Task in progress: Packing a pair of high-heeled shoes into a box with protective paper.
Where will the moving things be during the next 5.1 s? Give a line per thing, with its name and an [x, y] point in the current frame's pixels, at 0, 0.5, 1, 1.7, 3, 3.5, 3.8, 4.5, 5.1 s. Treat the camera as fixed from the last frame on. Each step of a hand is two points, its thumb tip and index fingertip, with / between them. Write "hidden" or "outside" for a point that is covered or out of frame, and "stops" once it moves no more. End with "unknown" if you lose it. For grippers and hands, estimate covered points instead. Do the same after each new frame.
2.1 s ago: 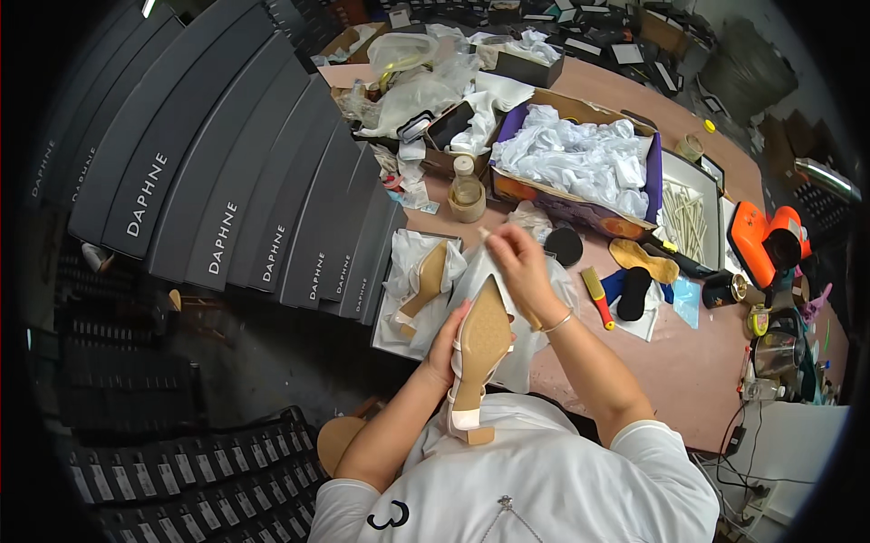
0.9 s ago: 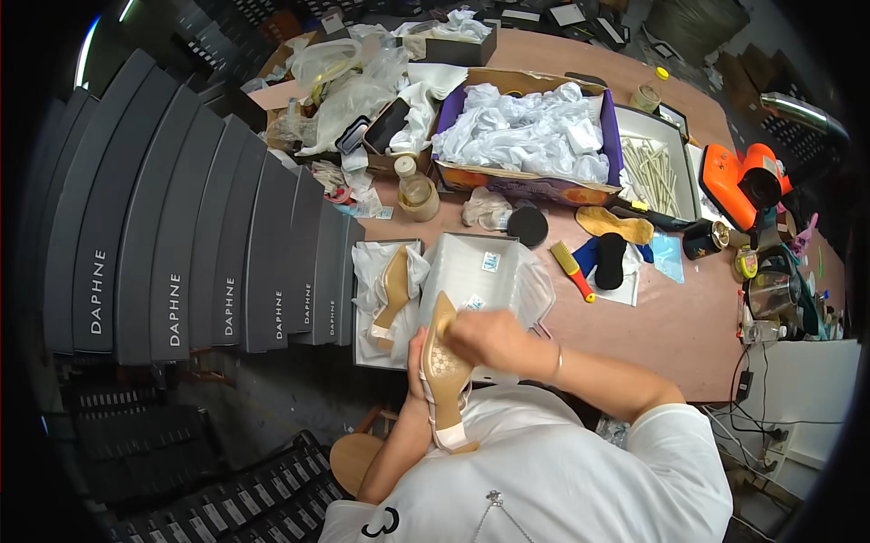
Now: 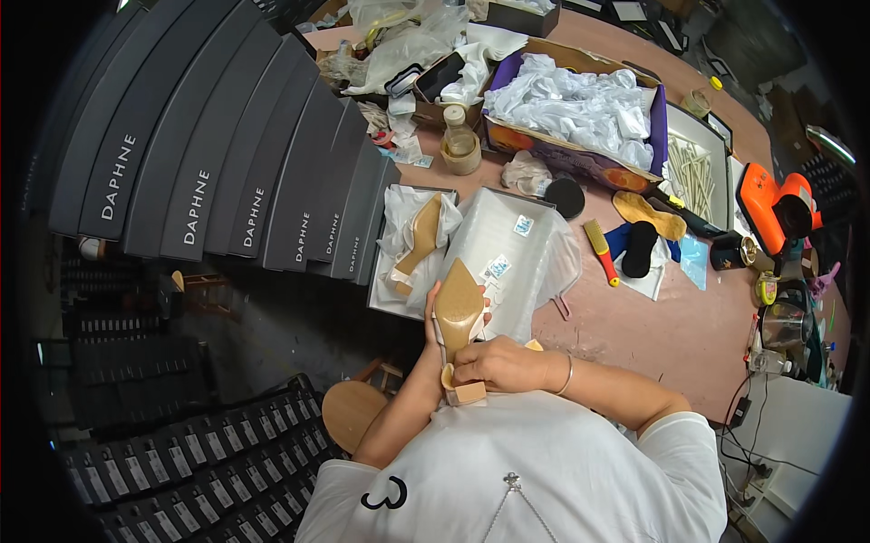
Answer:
white high-heeled shoe: [457, 330] [450, 331] [467, 326] [477, 335] [461, 302] [471, 312] [467, 313] [454, 292] [510, 281]
yellow wiping cloth: [531, 346] [450, 363] [539, 339] [490, 250] [483, 270] [463, 354] [458, 338] [484, 346] [555, 303]
left hand: [433, 282]/[470, 278] [430, 286]/[468, 286] [442, 272]/[483, 276] [459, 271]/[502, 275] [437, 245]/[473, 254] [442, 256]/[484, 265] [441, 261]/[476, 263] [430, 243]/[468, 241] [409, 269]/[399, 254]
right hand: [471, 385]/[462, 381] [468, 375]/[466, 371] [473, 381]/[458, 377] [494, 266]/[498, 263] [489, 279]/[485, 268] [492, 369]/[457, 362] [483, 351]/[457, 345] [502, 354]/[482, 347] [544, 248]/[530, 250]

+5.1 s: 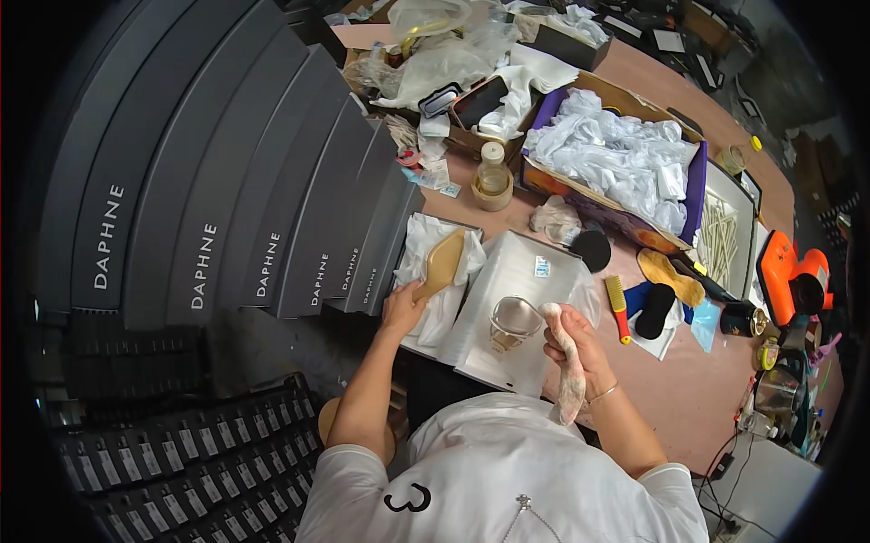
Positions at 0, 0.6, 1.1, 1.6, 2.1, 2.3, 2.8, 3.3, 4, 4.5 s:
white high-heeled shoe: [513, 323] [513, 323] [513, 323] [513, 323] [513, 323] [513, 323] [513, 323] [513, 323] [513, 323] [511, 297]
white high-heeled shoe: [440, 267] [489, 323] [501, 322] [495, 320] [498, 322] [487, 321] [468, 311] [450, 321] [414, 281] [438, 294]
yellow wiping cloth: [567, 364] [521, 360] [524, 303] [480, 359] [517, 275] [535, 281] [595, 324] [628, 354] stops
white protective lining paper: [521, 299] [521, 299] [521, 299] [521, 299] [521, 299] [521, 299] [521, 299] [521, 299] [516, 320] [515, 321]
left hand: [423, 299]/[415, 282] [494, 392]/[500, 339] [518, 403]/[483, 345] [508, 397]/[471, 346] [497, 403]/[474, 350] [483, 399]/[473, 345] [467, 414]/[457, 335] [447, 415]/[444, 331] [421, 335]/[408, 294] [430, 309]/[432, 311]
right hand: [566, 311]/[552, 310] [529, 317]/[516, 310] [532, 331]/[528, 313] [501, 391]/[478, 371] [528, 303]/[522, 286] [542, 310]/[540, 292] [595, 352]/[596, 336] [561, 352]/[578, 308] [523, 272]/[537, 240] [507, 327]/[535, 303]

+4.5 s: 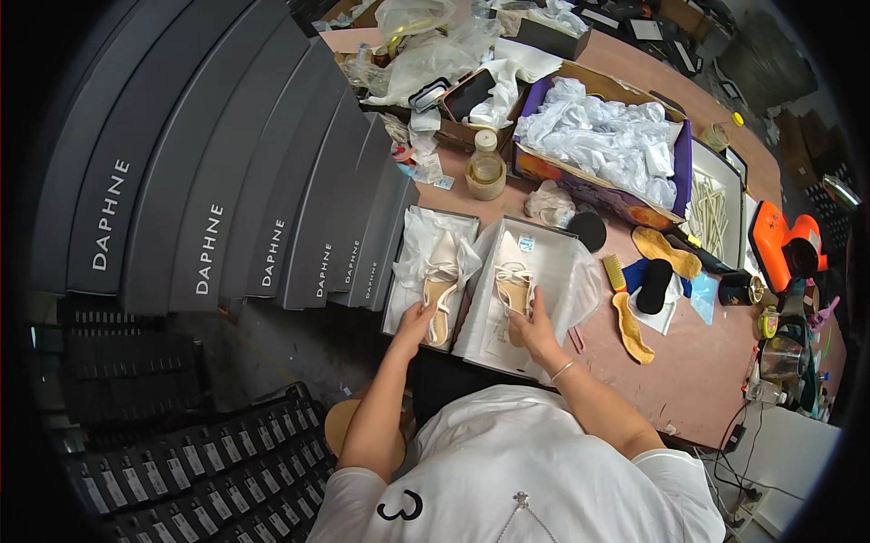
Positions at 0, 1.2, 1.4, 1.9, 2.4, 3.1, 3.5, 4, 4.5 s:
white high-heeled shoe: [513, 282] [607, 317] [600, 324] stops
white high-heeled shoe: [439, 286] [511, 306] [533, 287] [558, 284] [493, 337] [483, 371] [516, 378] [572, 462] [518, 467]
translucent white shoe bag: [427, 247] [427, 247] [427, 247] [433, 246] [428, 283] [425, 345] [505, 399] [561, 495] [512, 445]
left hand: [432, 302]/[434, 305] [480, 338]/[497, 329] [514, 359]/[509, 319] [453, 248]/[444, 240] [438, 334]/[434, 326] [440, 356]/[445, 350] [490, 451]/[497, 455] [534, 538]/outside [439, 391]/[459, 374]
right hand: [511, 313]/[536, 288] [597, 344]/[624, 318] [518, 363]/[552, 297] [557, 334]/[557, 296] [507, 318]/[484, 311] [502, 363]/[473, 359] [506, 379]/[507, 355] [552, 475]/[567, 447] [529, 505]/[537, 475]

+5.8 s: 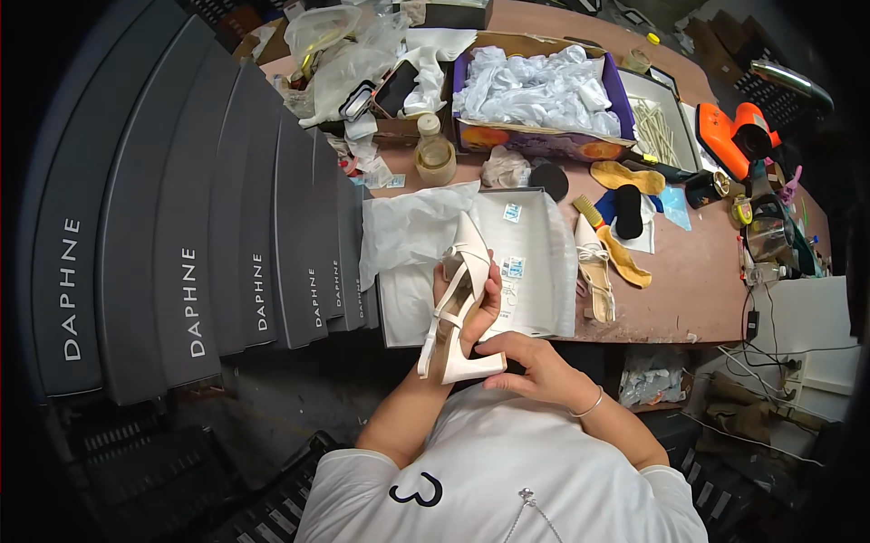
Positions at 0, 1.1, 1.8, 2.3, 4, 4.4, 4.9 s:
white high-heeled shoe: [458, 301] [454, 319] [502, 296] [603, 285] [512, 301] [520, 290] [534, 270]
translucent white shoe bag: [412, 231] [412, 231] [412, 231] [467, 210] [463, 233] [499, 242] [519, 273]
left hand: [442, 258]/[482, 250] [413, 265]/[474, 251] [490, 280]/[485, 250] [433, 204]/[434, 193] [488, 288]/[495, 274] [498, 317]/[518, 302] [548, 348]/[559, 339]
right hand: [486, 388]/[483, 352] [479, 400]/[467, 382] [520, 350]/[522, 294] [601, 346]/[594, 297] [521, 329]/[517, 288] [527, 294]/[521, 276] [518, 276]/[509, 260]

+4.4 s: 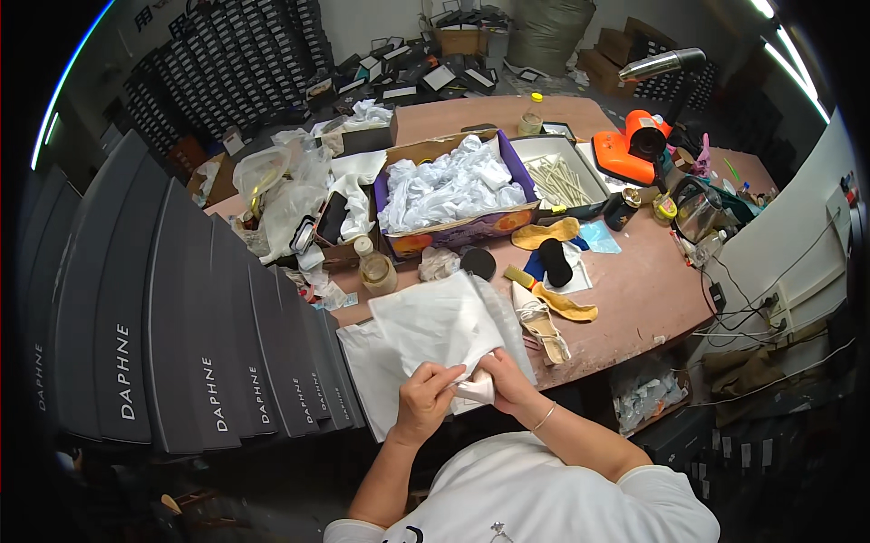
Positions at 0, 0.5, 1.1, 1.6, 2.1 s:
white high-heeled shoe: [469, 360] [475, 339] [410, 358] [500, 331] [463, 341]
translucent white shoe bag: [436, 326] [461, 346] [415, 374] [499, 339] [463, 348]
white protective lining paper: [502, 319] [502, 319] [502, 319] [502, 319] [443, 350]
left hand: [451, 385]/[462, 366] [504, 396]/[508, 385] [404, 409]/[419, 397] [496, 408]/[479, 389] [471, 410]/[465, 404]
right hand: [475, 360]/[468, 348] [462, 349]/[453, 338] [433, 430]/[420, 417] [505, 329]/[493, 324] [474, 381]/[472, 358]

